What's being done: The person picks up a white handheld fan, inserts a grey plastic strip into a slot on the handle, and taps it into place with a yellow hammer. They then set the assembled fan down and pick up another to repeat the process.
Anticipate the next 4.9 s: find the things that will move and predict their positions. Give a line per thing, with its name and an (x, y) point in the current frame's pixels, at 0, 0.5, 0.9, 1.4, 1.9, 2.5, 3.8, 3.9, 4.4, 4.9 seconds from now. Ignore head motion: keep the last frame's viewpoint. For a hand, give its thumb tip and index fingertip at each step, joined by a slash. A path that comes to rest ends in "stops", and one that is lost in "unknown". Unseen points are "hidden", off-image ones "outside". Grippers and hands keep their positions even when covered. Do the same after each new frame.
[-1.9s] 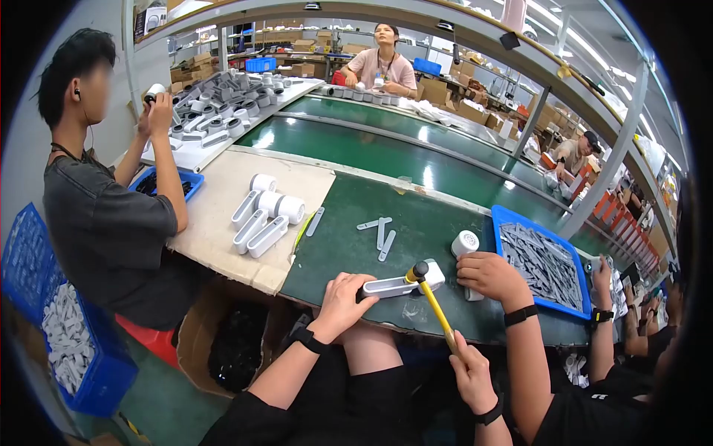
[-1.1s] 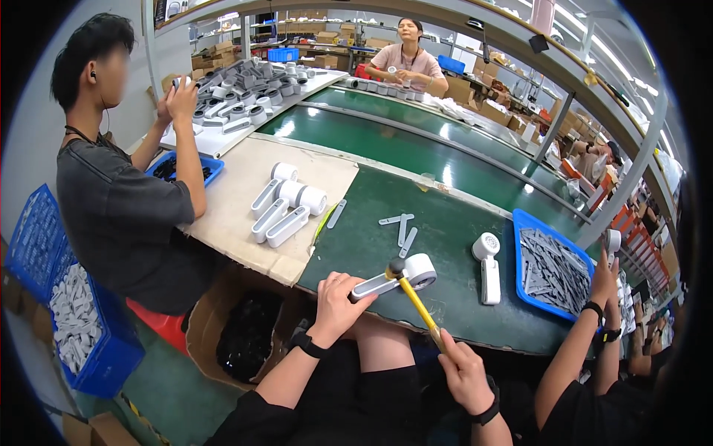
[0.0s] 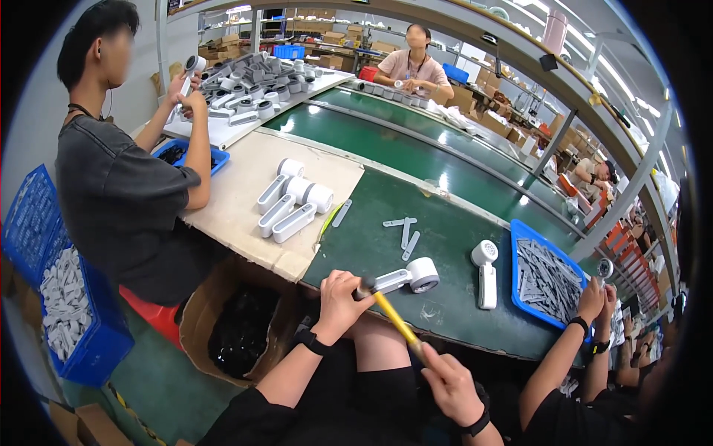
yellow hammer: (392, 314) (421, 308) (470, 307) (484, 316) (512, 333) (453, 306) (464, 287) (465, 287) (437, 301) (425, 304)
white handheld fan: (401, 278) (402, 281) (379, 249) (305, 191) stops
white handheld fan: (487, 273) (487, 273) (487, 273) (487, 273) (480, 269) (425, 276) stops
left hand: (376, 297)/(359, 292) (374, 294)/(372, 280) (349, 263)/(359, 244) (295, 208)/(294, 196) (482, 321)/(486, 305) (401, 290)/(397, 275) (402, 291)/(397, 280) stops
right hand: (428, 372)/(427, 343) (441, 365)/(446, 337) (467, 366)/(478, 342) (473, 372)/(485, 349) (487, 383)/(502, 362) (461, 367)/(471, 339) (469, 352)/(476, 323) (468, 353)/(476, 324) (461, 360)/(465, 331) (454, 364)/(455, 334)

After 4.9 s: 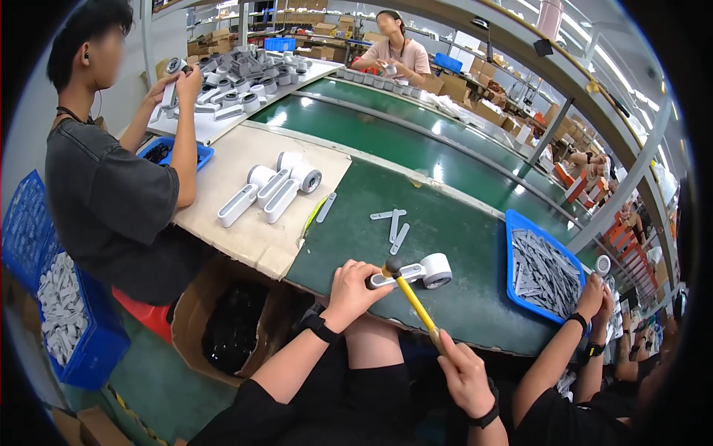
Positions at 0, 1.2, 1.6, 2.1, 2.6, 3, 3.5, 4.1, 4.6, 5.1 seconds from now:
yellow hammer: (414, 301) (422, 305) (445, 295) (429, 304) (424, 291) (401, 302) (440, 286) (442, 292) (427, 296) (429, 290)
white handheld fan: (410, 274) (413, 274) (410, 276) (385, 270) (384, 273) (386, 270) (387, 273) (387, 273) (401, 271) (397, 270)
left hand: (390, 288)/(381, 277) (390, 289)/(384, 276) (388, 288)/(383, 273) (363, 287)/(357, 270) (362, 289)/(355, 277) (363, 289)/(355, 279) (365, 290)/(357, 280) (362, 289)/(355, 278) (386, 270)/(381, 266) (385, 269)/(381, 268)
right hand: (445, 363)/(446, 333) (443, 367)/(445, 338) (457, 358)/(464, 329) (444, 370)/(451, 339) (436, 360)/(439, 330) (430, 365)/(432, 334) (447, 356)/(453, 325) (450, 359)/(457, 329) (442, 357)/(447, 326) (452, 355)/(456, 324)

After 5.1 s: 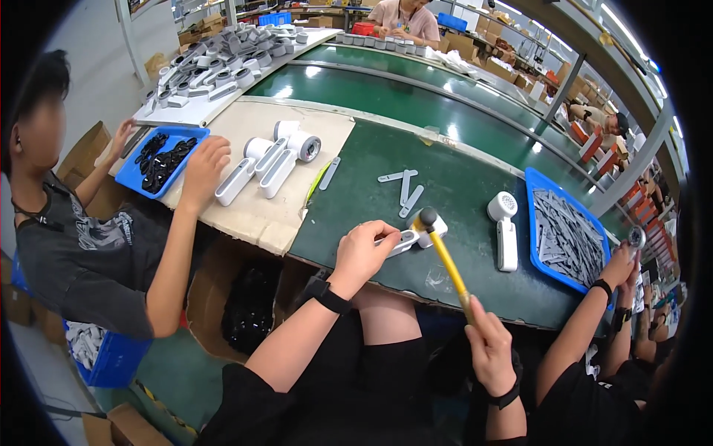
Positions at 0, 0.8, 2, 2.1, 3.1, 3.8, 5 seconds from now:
yellow hammer: (446, 259) (442, 260) (416, 274) (388, 289) (457, 254) (406, 280) (485, 296)
white handheld fan: (410, 237) (408, 238) (405, 241) (405, 238) (403, 242) (406, 238) (317, 193)
left hand: (397, 236)/(393, 235) (390, 255)/(382, 242) (379, 262)/(369, 251) (378, 260)/(368, 250) (377, 263)/(369, 249) (375, 262)/(366, 247) (297, 206)/(297, 196)
right hand: (472, 331)/(476, 297) (468, 332)/(470, 296) (446, 344)/(445, 311) (437, 345)/(432, 313) (473, 324)/(476, 289) (439, 341)/(439, 309) (466, 359)/(480, 333)

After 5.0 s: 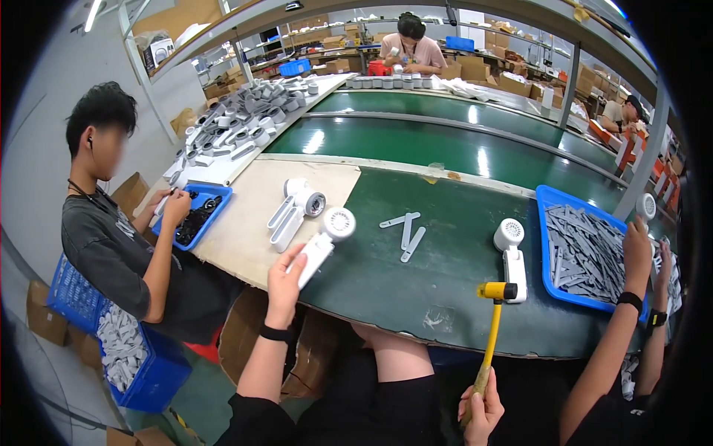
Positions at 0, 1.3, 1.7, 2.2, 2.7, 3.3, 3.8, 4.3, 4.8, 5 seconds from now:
yellow hammer: (494, 330) (506, 330) (453, 306) (446, 307) (442, 303) (455, 296) (437, 307) (416, 317) (405, 314) (428, 302)
white handheld fan: (321, 244) (294, 216) stops
white handheld fan: (513, 258) (465, 250) (413, 283) (409, 285) (413, 284) (412, 285) (413, 283) (408, 290) stops
left hand: (305, 257)/(307, 248) (455, 296)/(459, 282) (390, 299)/(386, 283) (394, 301)/(385, 288) (400, 298)/(391, 285) (401, 298)/(392, 286) (401, 299)/(391, 285) (390, 309)/(379, 296) stops
right hand: (473, 395)/(489, 368) (486, 398)/(502, 369) (473, 378)/(479, 345) (466, 378)/(467, 345) (468, 368)/(468, 334) (469, 374)/(469, 341) (466, 374)/(465, 338) (457, 381)/(450, 349) stops

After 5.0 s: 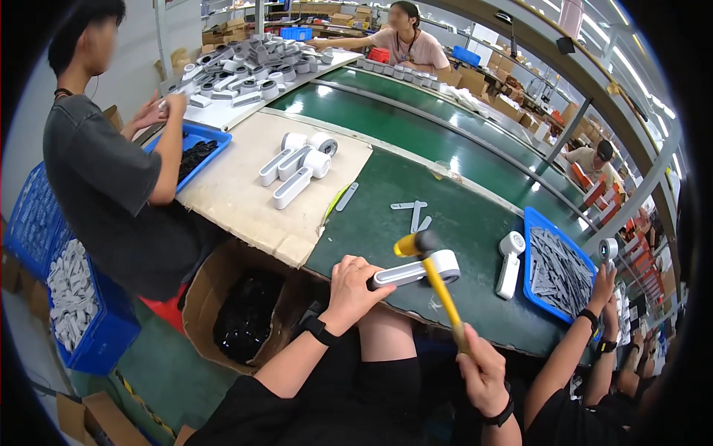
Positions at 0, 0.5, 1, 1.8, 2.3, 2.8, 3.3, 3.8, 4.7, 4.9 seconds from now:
yellow hammer: (440, 285) (422, 296) (460, 286) (445, 293) (432, 288) (402, 303) (449, 276) (458, 298) (515, 323) (499, 309)
white handheld fan: (416, 272) (416, 270) (415, 271) (401, 263) (400, 264) (404, 261) (400, 263) (352, 212) (290, 194) (290, 194)
white handheld fan: (510, 264) (510, 264) (510, 264) (510, 264) (510, 264) (510, 264) (510, 264) (510, 264) (502, 258) (481, 261)
left hand: (391, 288)/(379, 276) (389, 288)/(380, 274) (388, 290)/(382, 277) (377, 283)/(370, 266) (376, 283)/(370, 273) (376, 284)/(364, 275) (378, 283)/(371, 271) (330, 232)/(330, 215) (489, 303)/(495, 291) (458, 298)/(464, 288)
right hand: (453, 360)/(454, 329) (450, 362)/(450, 330) (469, 354)/(475, 323) (464, 361)/(469, 329) (451, 352)/(455, 320) (435, 363)/(434, 331) (458, 344)/(462, 314) (458, 362)/(471, 335) (495, 377)/(510, 357) (484, 369)/(498, 346)

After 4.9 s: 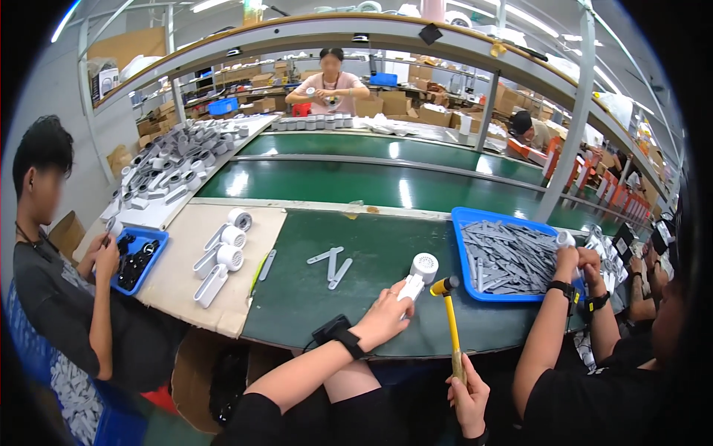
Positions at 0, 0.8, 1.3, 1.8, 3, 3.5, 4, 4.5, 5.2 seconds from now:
yellow hammer: (452, 320) (411, 304) (379, 327) (385, 317) (389, 319) (398, 318) (389, 327) (372, 325) (362, 335)
white handheld fan: (416, 281) (364, 305) (362, 307) (363, 306) (361, 308) (362, 308) (337, 310) stops
left hand: (407, 323)/(408, 311) (349, 322)/(341, 313) (348, 325)/(340, 312) (346, 329)/(334, 321) (345, 329)/(336, 321) (344, 329)/(335, 319) (322, 325)/(320, 315) (328, 331)/(319, 322) (328, 331)/(318, 324)
right hand: (455, 381)/(464, 355) (426, 374)/(426, 345) (421, 379)/(415, 351) (419, 380)/(412, 352) (428, 374)/(424, 347) (432, 369)/(427, 341) (427, 382)/(422, 353) (408, 379)/(402, 353) (404, 387)/(396, 360)

